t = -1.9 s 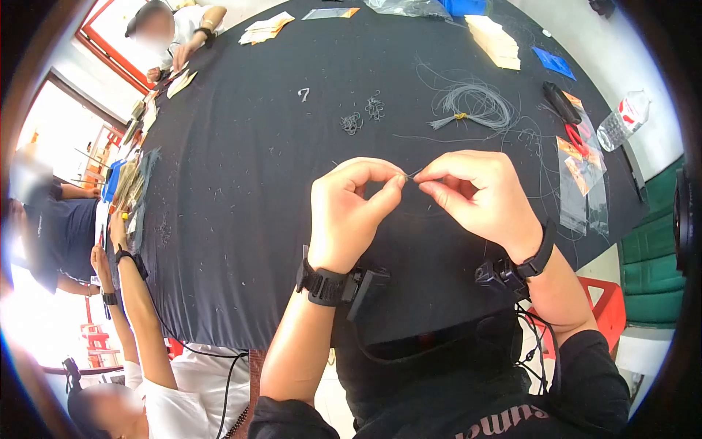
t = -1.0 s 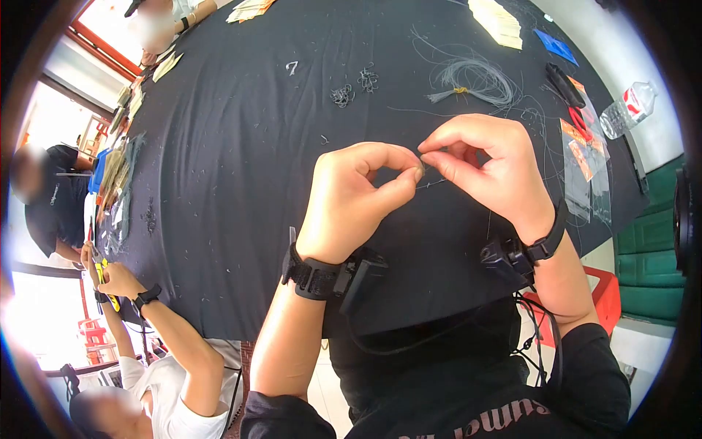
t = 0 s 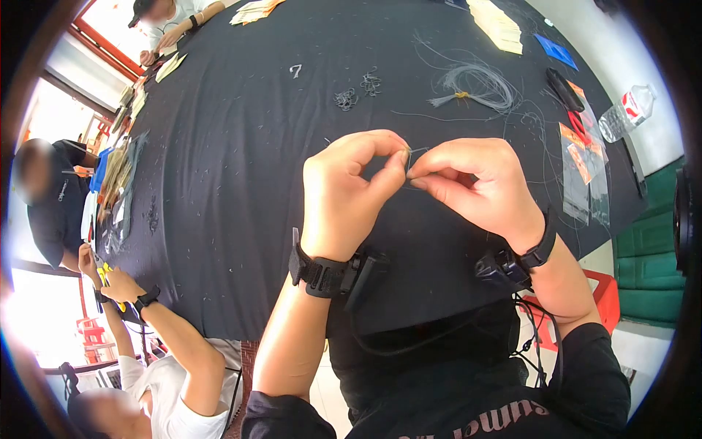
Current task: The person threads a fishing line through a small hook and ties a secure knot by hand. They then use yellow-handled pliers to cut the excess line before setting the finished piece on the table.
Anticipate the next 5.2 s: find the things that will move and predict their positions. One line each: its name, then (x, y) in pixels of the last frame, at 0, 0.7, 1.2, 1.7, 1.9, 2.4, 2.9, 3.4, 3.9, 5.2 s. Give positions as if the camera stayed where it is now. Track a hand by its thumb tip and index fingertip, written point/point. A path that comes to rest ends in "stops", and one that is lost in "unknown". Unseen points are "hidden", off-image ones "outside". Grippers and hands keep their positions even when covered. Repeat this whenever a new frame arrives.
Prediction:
small metal fishing hook: (408, 154) (440, 179) (442, 177) (437, 171) (425, 154) (417, 157) (447, 184) (412, 145) (446, 186) (450, 188)
thin gray fishing line strand: (410, 166) (441, 166) (440, 165) (439, 160) (433, 152) (416, 170) (449, 181) (420, 152) (448, 187) (454, 189)
left hand: (397, 158)/(398, 149) (426, 181)/(429, 176) (427, 180)/(429, 173) (423, 171)/(427, 168) (409, 156)/(415, 155) (408, 162)/(408, 151) (434, 184)/(437, 178) (401, 150)/(401, 144) (434, 190)/(436, 178) (439, 191)/(440, 180)
right hand: (424, 181)/(420, 172) (446, 152)/(447, 147) (443, 154)/(445, 147) (444, 149)/(448, 144) (442, 154)/(446, 147) (430, 178)/(430, 169) (446, 155)/(448, 152) (434, 171)/(438, 163) (443, 161)/(444, 157) (445, 164)/(448, 157)

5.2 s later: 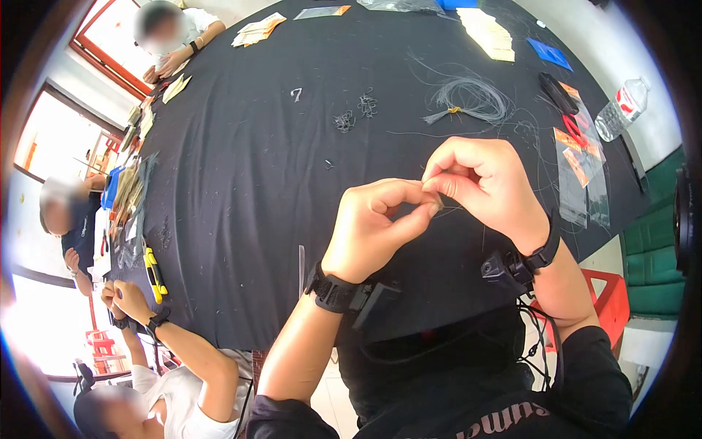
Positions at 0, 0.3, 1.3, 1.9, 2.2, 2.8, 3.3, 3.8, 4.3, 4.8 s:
small metal fishing hook: (440, 204) (439, 200) (424, 200) (442, 197) (413, 170) (444, 205) (438, 193) (399, 160) (346, 143) (410, 165)
thin gray fishing line strand: (442, 205) (442, 198) (432, 214) (445, 195) (421, 166) (444, 212) (440, 190) (404, 176) (376, 224) (414, 161)
left hand: (429, 207)/(430, 197) (427, 202)/(431, 198) (422, 194)/(421, 184) (431, 200)/(433, 194) (403, 176)/(406, 170) (433, 207)/(431, 196) (427, 195)/(429, 190) (386, 165)/(389, 158) (339, 156)/(352, 147) (391, 167)/(400, 162)
right hand: (432, 183)/(434, 177) (432, 176)/(438, 172) (423, 190)/(424, 184) (435, 172)/(439, 167) (434, 174)/(441, 168) (428, 188)/(431, 183) (435, 172)/(441, 167) (417, 191)/(425, 188) (385, 227)/(386, 227) (423, 170)/(425, 154)

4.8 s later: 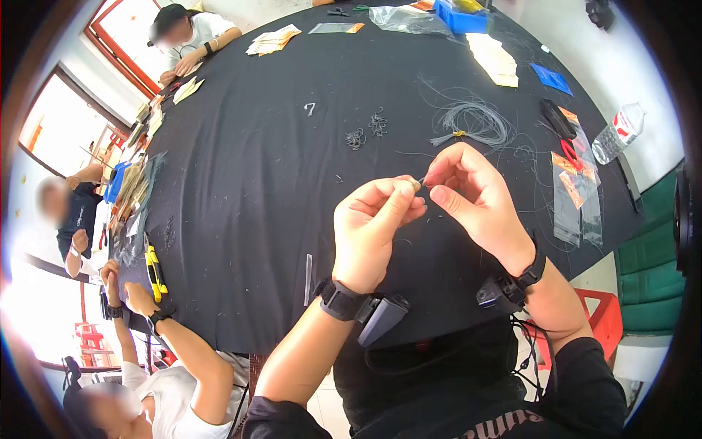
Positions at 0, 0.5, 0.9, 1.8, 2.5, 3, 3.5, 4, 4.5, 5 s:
small metal fishing hook: (419, 184) (429, 197) (432, 203) (432, 205) (426, 203) (427, 202) (425, 202) (421, 200) (396, 184) (373, 177)
thin gray fishing line strand: (423, 181) (433, 199) (435, 203) (436, 204) (430, 202) (430, 203) (429, 203) (430, 199) (448, 162) (469, 148)
left hand: (402, 185)/(410, 181) (420, 198)/(423, 194) (423, 206)/(425, 201) (424, 208)/(423, 206) (417, 208)/(415, 205) (419, 208)/(417, 207) (415, 210)/(412, 207) (410, 202)/(407, 207) (384, 187)/(381, 192) (364, 179)/(365, 187)
right hand: (431, 189)/(434, 175) (432, 195)/(438, 192) (430, 196)/(440, 198) (431, 195)/(441, 198) (432, 204)/(440, 197) (431, 201)/(439, 198) (428, 203)/(439, 199) (435, 195)/(447, 193) (510, 126)/(497, 119) (587, 115)/(587, 109)

